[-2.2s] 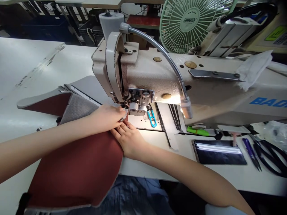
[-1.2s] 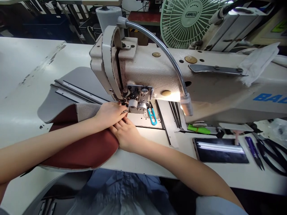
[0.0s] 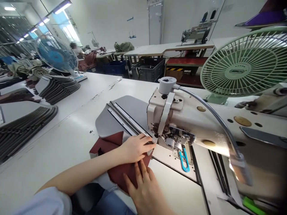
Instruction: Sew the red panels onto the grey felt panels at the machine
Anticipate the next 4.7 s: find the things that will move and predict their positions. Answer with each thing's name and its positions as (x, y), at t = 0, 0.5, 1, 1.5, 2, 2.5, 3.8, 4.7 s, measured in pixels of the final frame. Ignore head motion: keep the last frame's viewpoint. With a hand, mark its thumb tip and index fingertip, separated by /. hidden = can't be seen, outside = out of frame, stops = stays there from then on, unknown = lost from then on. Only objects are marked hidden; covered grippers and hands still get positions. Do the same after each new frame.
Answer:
grey and red fabric panel assembly: (122, 140) (124, 140) (120, 139) (120, 137) (121, 133) (122, 132) (121, 127) (119, 116)
left hand: (144, 153)/(154, 146) (145, 153)/(151, 144) (143, 152)/(152, 144) (143, 150)/(152, 145) (147, 146)/(151, 144) (148, 148)/(152, 144) (150, 145)/(149, 149) (138, 164)/(146, 163)
right hand: (129, 186)/(125, 173) (128, 183)/(124, 172) (130, 185)/(128, 170) (134, 190)/(130, 172) (140, 176)/(134, 162) (141, 176)/(135, 163) (145, 165)/(141, 160) (128, 192)/(130, 172)

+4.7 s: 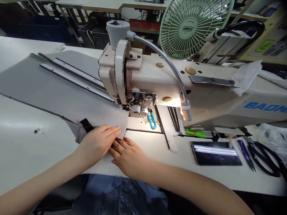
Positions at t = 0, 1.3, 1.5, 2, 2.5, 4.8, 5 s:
grey and red fabric panel assembly: (72, 96) (85, 86) (86, 84) (88, 80) (88, 79) hidden outside
left hand: (113, 138)/(122, 134) (119, 117)/(123, 120) (120, 115)/(124, 118) (121, 108)/(122, 113) (124, 106)/(126, 108) unknown
right hand: (111, 162)/(108, 148) (110, 141)/(113, 124) (110, 137)/(114, 121) (113, 129)/(115, 115) (116, 126)/(116, 113) unknown

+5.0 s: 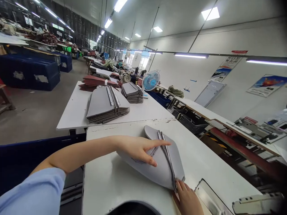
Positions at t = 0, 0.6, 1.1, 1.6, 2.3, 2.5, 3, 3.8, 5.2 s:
grey and red fabric panel assembly: (157, 162) (177, 192) (175, 190) (181, 202) (190, 206) (190, 208) (190, 209) (204, 213) (197, 213)
left hand: (156, 166)/(170, 143) (167, 184)/(175, 163) outside outside outside outside outside outside outside
right hand: (178, 189)/(173, 183) outside outside outside outside outside unknown

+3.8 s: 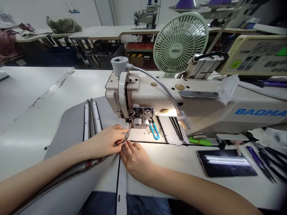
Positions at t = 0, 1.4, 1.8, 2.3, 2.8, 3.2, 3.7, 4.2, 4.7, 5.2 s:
grey and red fabric panel assembly: (76, 155) (76, 160) (76, 161) (75, 159) (72, 161) (70, 161) (75, 155) (78, 151) (81, 145) (83, 140)
grey strip with black edge: (122, 182) (124, 184) (122, 183) (121, 185) (123, 185) (119, 184) (121, 178) (124, 169) (123, 169) (124, 160)
left hand: (119, 144)/(114, 147) (122, 143)/(116, 146) (123, 141)/(117, 143) (123, 141)/(118, 145) (120, 140)/(125, 134) (120, 141)/(127, 136) (125, 134)/(125, 136) (128, 130)/(126, 131) (123, 140)/(124, 141) (127, 129)/(127, 129)
right hand: (123, 157)/(120, 148) (124, 157)/(121, 149) (124, 153)/(121, 146) (123, 157)/(120, 148) (125, 151)/(123, 144) (124, 154)/(121, 147) (126, 147)/(124, 140) (128, 145)/(125, 138) (126, 155)/(123, 147) (126, 147)/(124, 141)

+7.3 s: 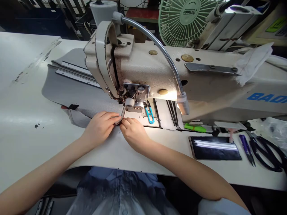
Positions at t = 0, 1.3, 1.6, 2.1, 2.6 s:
grey and red fabric panel assembly: (81, 93) (80, 77) (79, 74) (82, 75) (79, 81)
left hand: (113, 122)/(121, 118) (118, 108)/(123, 108) (118, 108)/(122, 108) (119, 108)/(123, 108) (110, 110)/(111, 110)
right hand: (122, 128)/(121, 129) (128, 116)/(123, 114) (127, 116)/(122, 116) (127, 116)/(120, 115) (124, 119)/(120, 118)

